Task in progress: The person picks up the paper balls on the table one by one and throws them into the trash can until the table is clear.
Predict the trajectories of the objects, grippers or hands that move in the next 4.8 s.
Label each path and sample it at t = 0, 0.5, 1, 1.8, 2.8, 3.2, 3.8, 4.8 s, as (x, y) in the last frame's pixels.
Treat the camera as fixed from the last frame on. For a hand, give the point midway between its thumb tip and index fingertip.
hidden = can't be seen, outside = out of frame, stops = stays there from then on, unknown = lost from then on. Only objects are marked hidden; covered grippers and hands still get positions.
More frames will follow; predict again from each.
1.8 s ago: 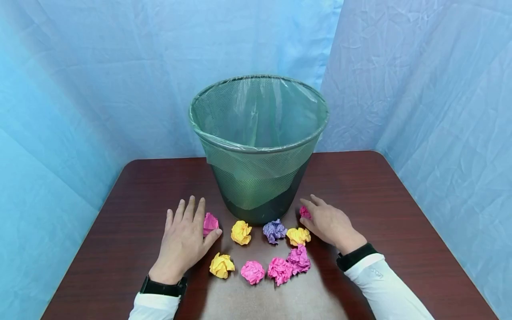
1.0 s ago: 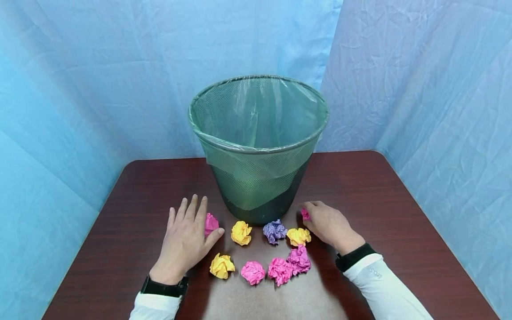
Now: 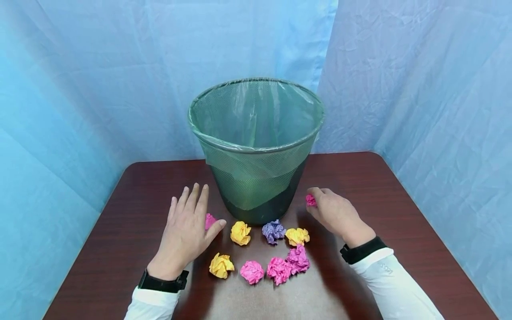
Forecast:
crumpled hot pink paper ball: (311, 200) (313, 198) (314, 195) (315, 190) (316, 183) (317, 179) (319, 173) (324, 161)
right hand: (310, 201) (311, 199) (313, 195) (314, 190) (315, 182) (315, 179) (318, 172) (322, 161)

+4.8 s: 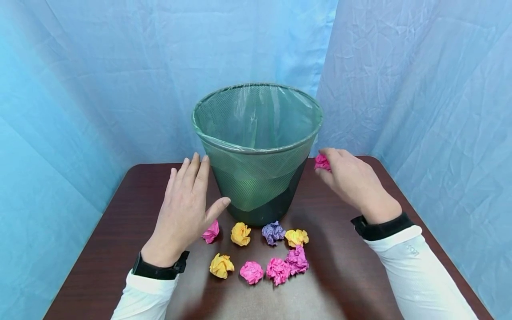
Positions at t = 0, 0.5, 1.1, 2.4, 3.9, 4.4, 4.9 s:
crumpled hot pink paper ball: (322, 163) (324, 156) (327, 149) (336, 132) (335, 106) (316, 107) (308, 113)
right hand: (320, 163) (322, 156) (325, 148) (332, 132) (329, 105) (311, 106) (304, 113)

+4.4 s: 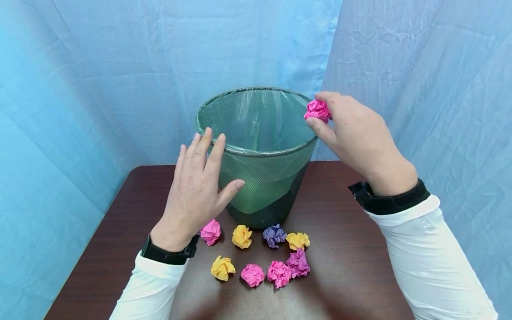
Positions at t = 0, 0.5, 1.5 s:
crumpled hot pink paper ball: (318, 111) (311, 117) (308, 120)
right hand: (314, 110) (306, 116) (304, 118)

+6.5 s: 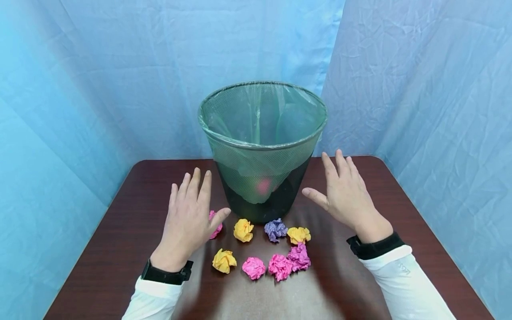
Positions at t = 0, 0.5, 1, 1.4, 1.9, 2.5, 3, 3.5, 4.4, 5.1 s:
left hand: (221, 191) (222, 197) (222, 201) (223, 205) (223, 208) (222, 213) (222, 216) (222, 218) (222, 222) (222, 226)
right hand: (316, 172) (311, 181) (308, 186) (306, 192) (303, 199) (300, 206) unknown

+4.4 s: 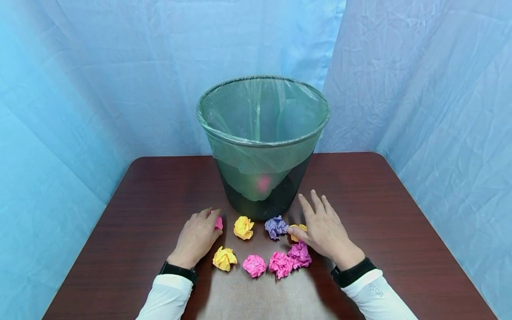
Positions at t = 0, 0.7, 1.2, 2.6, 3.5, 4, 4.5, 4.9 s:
crumpled pink paper ball: (218, 223) (218, 225) (218, 226) (219, 229) (217, 223) (215, 217) (213, 213) (212, 212)

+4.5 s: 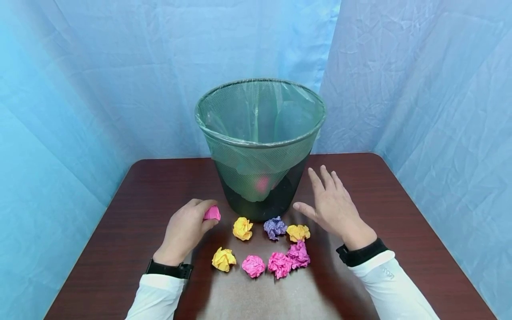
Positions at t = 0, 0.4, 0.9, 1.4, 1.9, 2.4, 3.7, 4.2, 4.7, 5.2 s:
crumpled pink paper ball: (212, 213) (211, 211) (211, 208) (209, 204) (208, 199) (206, 197) (197, 181) (192, 173) (186, 166) (182, 159)
left hand: (220, 214) (218, 211) (218, 208) (215, 203) (213, 198) (213, 195) (203, 179) (199, 172) (193, 165) (189, 157)

